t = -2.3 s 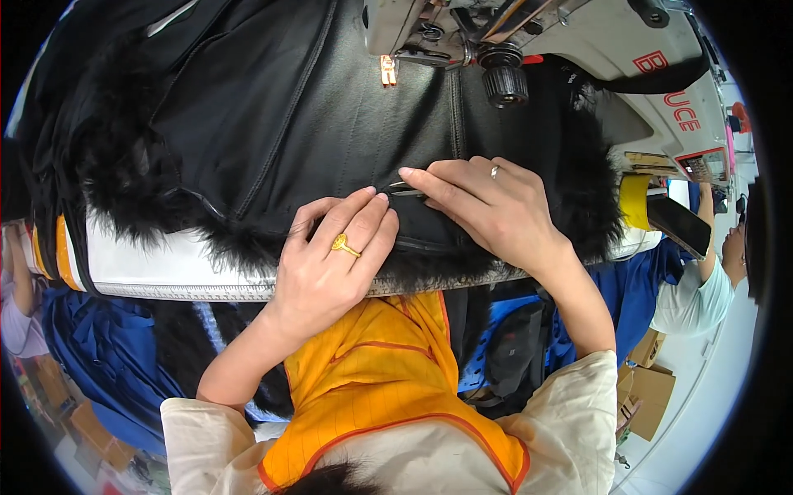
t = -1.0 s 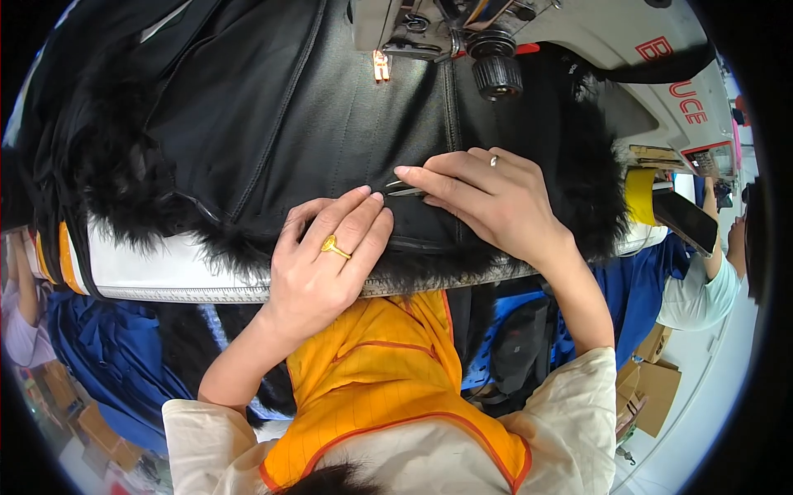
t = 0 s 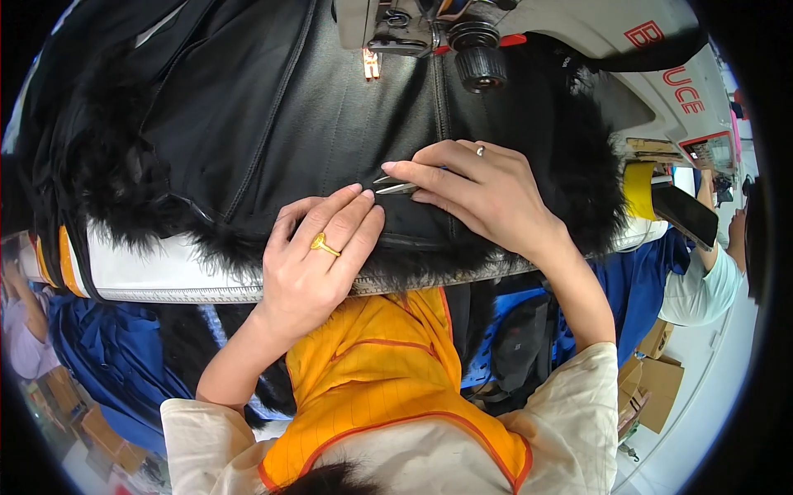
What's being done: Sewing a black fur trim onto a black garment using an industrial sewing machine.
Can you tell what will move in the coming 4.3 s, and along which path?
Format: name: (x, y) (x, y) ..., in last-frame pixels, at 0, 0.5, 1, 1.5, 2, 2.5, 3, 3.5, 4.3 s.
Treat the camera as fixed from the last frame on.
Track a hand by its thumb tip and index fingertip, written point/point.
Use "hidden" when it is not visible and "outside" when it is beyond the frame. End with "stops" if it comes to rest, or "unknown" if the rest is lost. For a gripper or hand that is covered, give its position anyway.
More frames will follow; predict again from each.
metal thread snips: (398, 186) (392, 181) (434, 145) (430, 181) (405, 189) (406, 187) (413, 181) (408, 189) (401, 192)
left hand: (344, 236)/(374, 209) (356, 235)/(368, 210) (358, 235)/(369, 211) (361, 240)/(373, 210) stops
right hand: (418, 197)/(390, 167) (416, 195)/(387, 162) (436, 171)/(427, 125) (436, 195)/(426, 151) (429, 205)/(407, 173) (425, 202)/(402, 167) (427, 196)/(407, 156) (426, 203)/(402, 169) (429, 207)/(401, 175)

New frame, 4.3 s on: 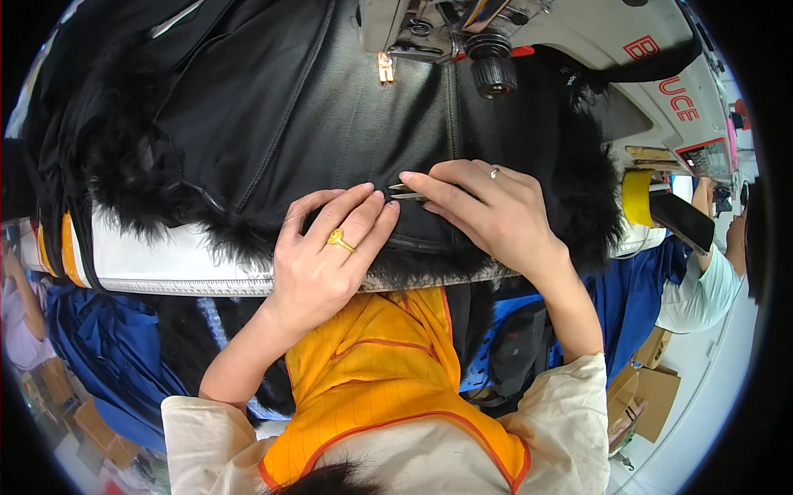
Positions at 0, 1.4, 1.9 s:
metal thread snips: (410, 192) (407, 280) (381, 272)
black fur-trimmed garment: (349, 132) (351, 124) (330, 114)
right hand: (436, 208)/(411, 175) (415, 301)/(395, 261) (399, 261)/(362, 230)

